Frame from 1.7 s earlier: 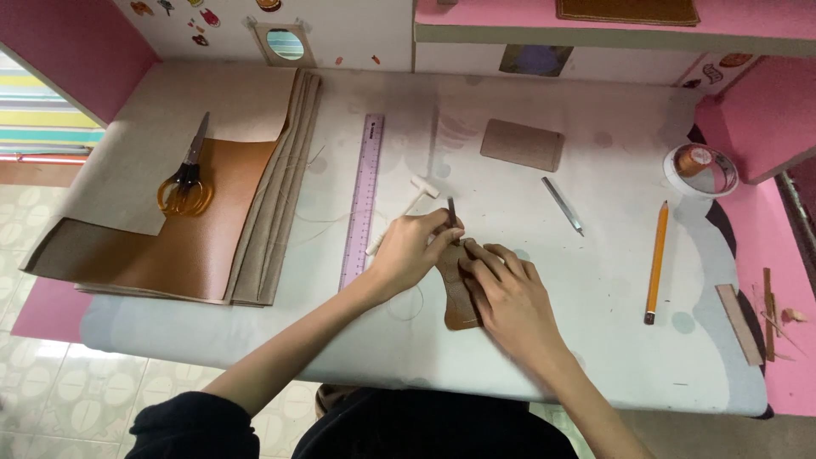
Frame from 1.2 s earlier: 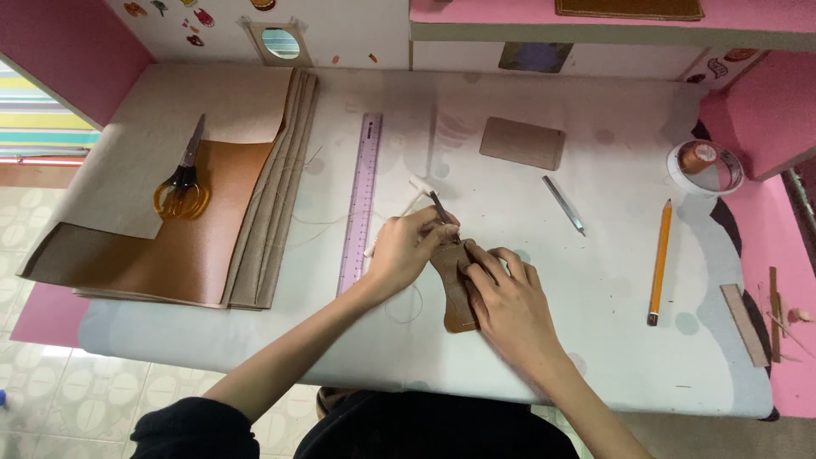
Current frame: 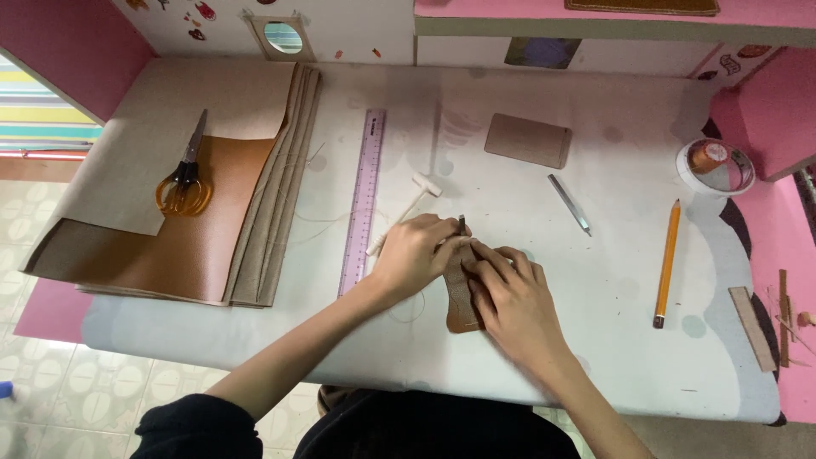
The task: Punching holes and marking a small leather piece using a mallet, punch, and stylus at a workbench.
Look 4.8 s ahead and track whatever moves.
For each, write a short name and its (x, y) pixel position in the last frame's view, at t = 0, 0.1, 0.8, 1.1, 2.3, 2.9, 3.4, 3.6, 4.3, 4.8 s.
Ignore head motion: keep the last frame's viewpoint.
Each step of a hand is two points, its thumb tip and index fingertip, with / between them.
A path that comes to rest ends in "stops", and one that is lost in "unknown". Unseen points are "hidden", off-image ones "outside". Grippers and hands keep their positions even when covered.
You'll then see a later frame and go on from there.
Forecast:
small brown leather piece: (462, 291) (470, 239) stops
metal hole punch: (462, 227) (466, 229) (463, 228) (476, 221) (466, 222) (480, 201) (495, 178) (493, 177) (489, 182) (489, 184)
small white mallet: (409, 208) (409, 208) (409, 208) (409, 208) (409, 208) (407, 204) (420, 177) (463, 165) (476, 182) (467, 195)
left hand: (463, 238)/(462, 237) (465, 240)/(463, 236) (450, 239)/(451, 248) (462, 238)/(459, 246) (456, 240)/(454, 247) (394, 226)/(387, 219) (412, 193)/(412, 190) (450, 194)/(440, 208) (452, 220)/(437, 225) (454, 211)/(433, 223)
right hand: (471, 282)/(469, 273) (475, 272)/(470, 263) (446, 216)/(439, 232) (465, 213)/(457, 228) (450, 220)/(446, 233) (464, 204)/(463, 203) (479, 180)/(477, 181) (471, 184)/(472, 182) (471, 192)/(477, 191) (475, 189)/(478, 191)

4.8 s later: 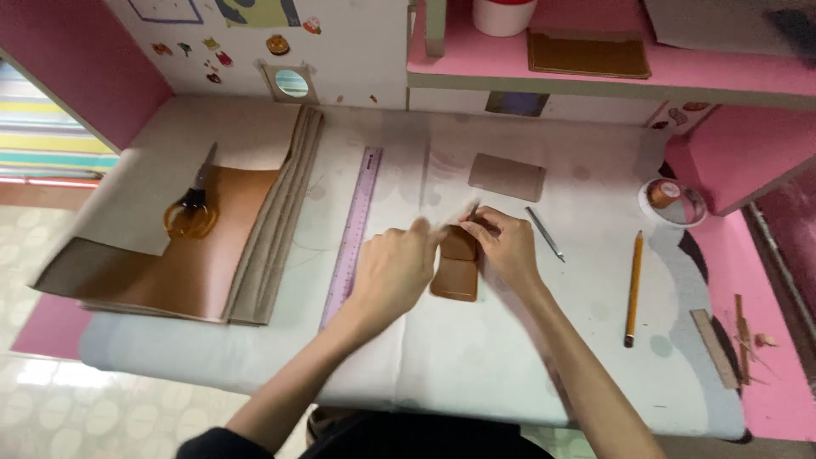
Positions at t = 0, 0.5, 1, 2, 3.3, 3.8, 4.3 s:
metal hole punch: (472, 214) (472, 214) (475, 213) (468, 217) (435, 214) (427, 203) (431, 206)
small white mallet: (451, 222) (434, 229) (436, 235) (402, 202) stops
left hand: (440, 236)/(422, 248) (432, 236)/(411, 247) (431, 240)/(413, 254) (473, 233)/(475, 208) (448, 223)/(435, 226) (439, 213)/(424, 225) (444, 214)/(433, 223)
right hand: (460, 219)/(462, 221) (458, 222)/(459, 221) (457, 223)/(456, 226) (462, 227)/(464, 220) (460, 233)/(464, 229) stops

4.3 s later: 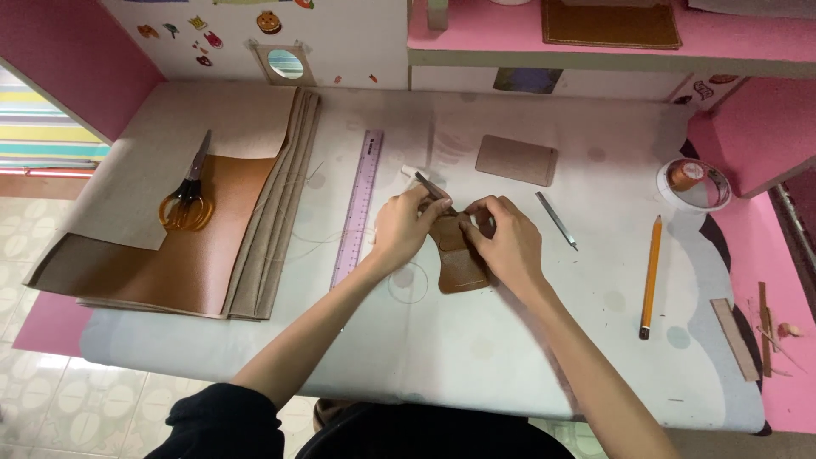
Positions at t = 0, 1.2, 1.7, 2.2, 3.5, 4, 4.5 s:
metal hole punch: (435, 193) (464, 195) (459, 189) (463, 192) stops
small white mallet: (405, 187) (401, 194) (428, 144) (478, 131) (533, 162) (621, 146) (507, 195)
left hand: (449, 202)/(437, 211) (460, 211)/(455, 204) (456, 210)/(451, 202) (458, 211)/(455, 202) (459, 209)/(448, 222) stops
right hand: (464, 225)/(470, 213) (432, 180)/(431, 162) (431, 131)/(451, 148) (478, 151)/(487, 164) (573, 223)/(570, 227) (593, 227)/(587, 224) (549, 236)/(559, 240)

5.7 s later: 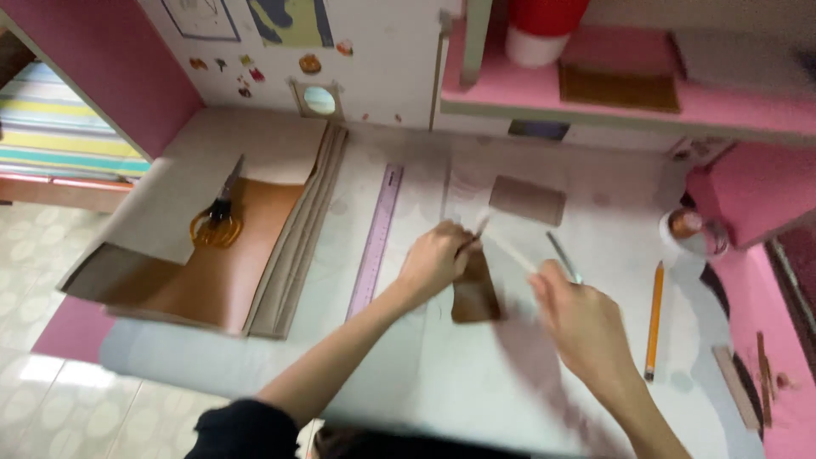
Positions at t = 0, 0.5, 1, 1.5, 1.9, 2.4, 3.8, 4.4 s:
small white mallet: (507, 249) (620, 254) (559, 225) (596, 233) (530, 227) (519, 239) (616, 204) (530, 230)
left hand: (465, 248)/(459, 258) (472, 251)/(469, 256) (481, 233)/(463, 249) (481, 240)/(466, 253) (478, 240)/(464, 254) (479, 240)/(463, 253) (479, 244)/(468, 250) (476, 248)/(476, 244)
right hand: (547, 285)/(557, 288) (616, 288)/(597, 290) (587, 276)/(577, 290) (592, 279)/(587, 292) (558, 276)/(565, 285) (560, 295)/(558, 287) (607, 248)/(592, 275) (522, 254)/(524, 243)

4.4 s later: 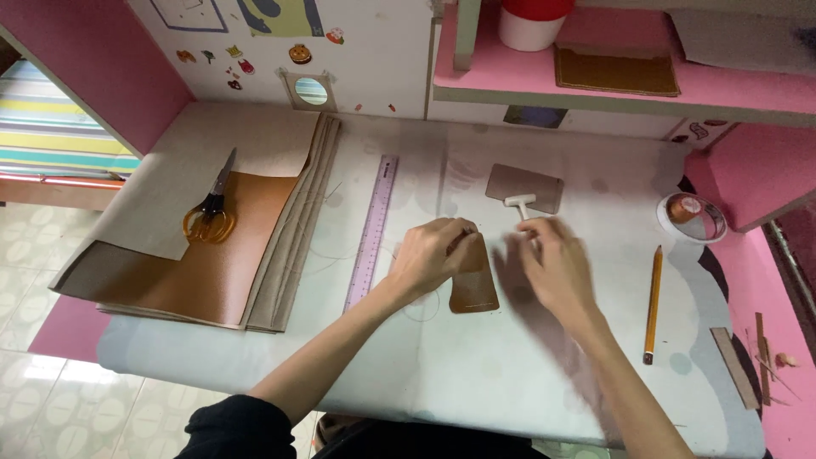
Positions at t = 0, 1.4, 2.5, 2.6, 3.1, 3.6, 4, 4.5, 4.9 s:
small brown leather piece: (472, 275) (479, 287) (473, 285) (474, 286) (474, 286) (473, 287) (473, 287) (476, 288) (486, 288)
metal hole punch: (469, 231) (469, 223) (444, 218) (437, 214) (458, 225) (460, 226) (459, 230) (468, 228) (471, 227)
left hand: (472, 236)/(471, 232) (474, 236)/(461, 235) (446, 222)/(446, 229) (442, 213)/(443, 221) (469, 227)/(457, 232) (470, 231)/(459, 235) (470, 236)/(457, 234) (476, 238)/(467, 224) (475, 239)/(469, 223)
right hand: (518, 241)/(520, 230) (478, 268)/(479, 263) (491, 282)/(474, 270) (491, 283)/(475, 271) (491, 282)/(475, 271) (489, 281)/(474, 271) (488, 281)/(474, 271) (490, 280)/(477, 268) (542, 243)/(557, 243)

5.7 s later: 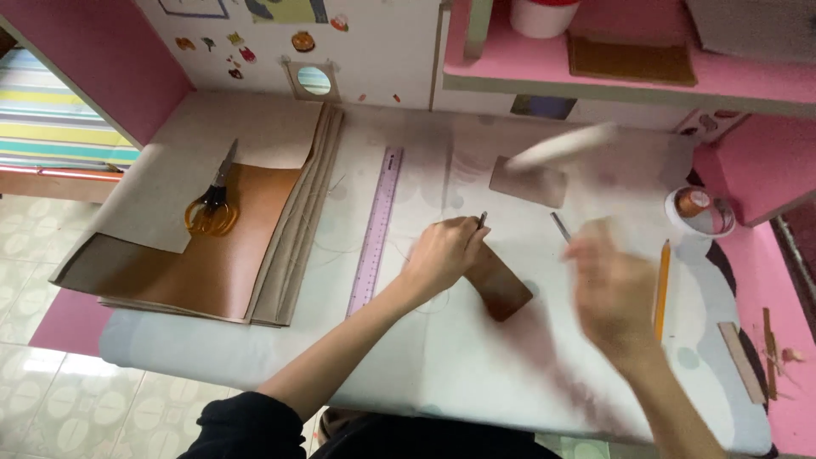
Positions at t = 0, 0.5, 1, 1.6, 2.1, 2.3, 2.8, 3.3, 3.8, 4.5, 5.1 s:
small white mallet: (574, 187) (599, 204) (551, 214) (601, 209) (551, 211) (518, 237) (528, 226) (597, 212) (591, 218) (588, 216) (617, 202)
right hand: (585, 241)/(582, 252) (588, 255)/(580, 259) (565, 259)/(566, 272) (588, 258)/(582, 283) (573, 257)/(576, 265) (552, 259)/(565, 278) (571, 264)/(572, 275) (591, 266)/(594, 280) (579, 263)/(572, 273) (600, 265)/(593, 285) (624, 251)/(612, 282)

